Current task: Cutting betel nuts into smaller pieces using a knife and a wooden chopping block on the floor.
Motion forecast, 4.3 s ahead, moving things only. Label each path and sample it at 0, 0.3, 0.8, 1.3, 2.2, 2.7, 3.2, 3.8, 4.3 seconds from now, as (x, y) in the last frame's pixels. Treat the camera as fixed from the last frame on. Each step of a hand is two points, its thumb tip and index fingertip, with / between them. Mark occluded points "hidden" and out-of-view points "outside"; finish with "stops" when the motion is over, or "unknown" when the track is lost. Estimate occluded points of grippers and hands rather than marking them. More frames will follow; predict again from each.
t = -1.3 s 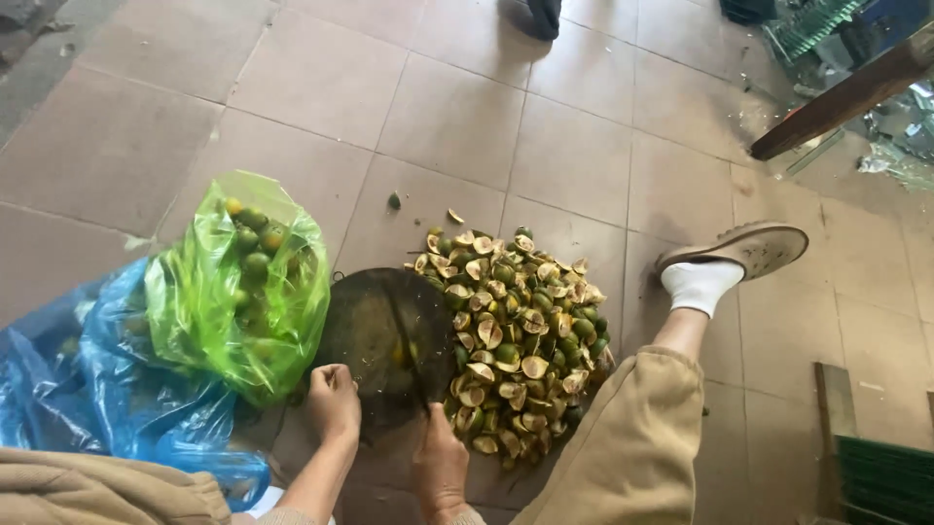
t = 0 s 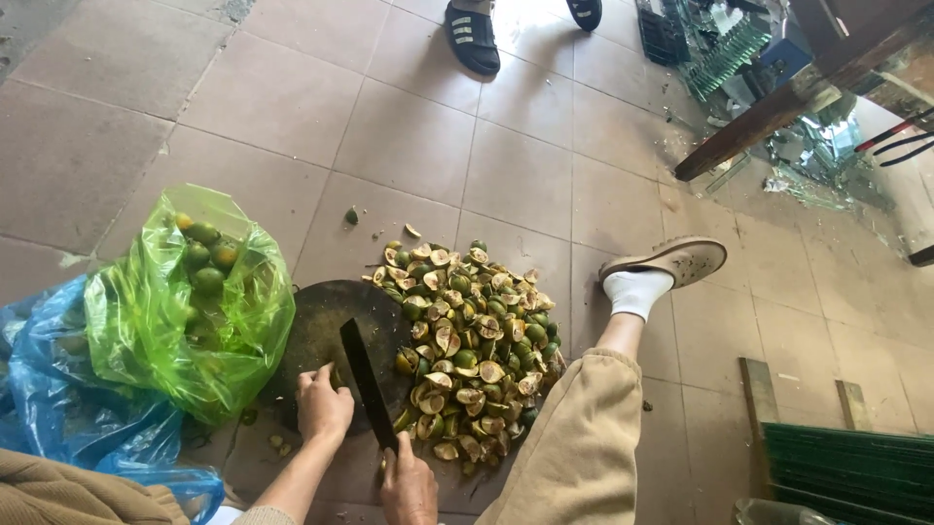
long dark knife: (369, 388) (373, 391) (403, 381) (371, 380) (379, 358) (359, 374) (419, 349) (390, 371) (352, 380)
green betel nut: (334, 378) (347, 379) (365, 388) (359, 380) (380, 372) (380, 372) (380, 372) (344, 390) (348, 391)
left hand: (339, 388)/(332, 367) (349, 389)/(344, 370) (358, 386)/(368, 381) (353, 396)/(354, 380) (295, 393)/(289, 383) (354, 415)/(344, 398) (365, 486)/(377, 476) (339, 393)/(330, 404) (335, 401)/(335, 403)
right hand: (387, 452)/(398, 436) (390, 451)/(401, 435) (410, 440)/(427, 427) (390, 447)/(397, 439) (405, 422)/(399, 408) (394, 456)/(394, 425) (424, 419)/(433, 400) (410, 435)/(414, 427) (382, 443)/(383, 445)

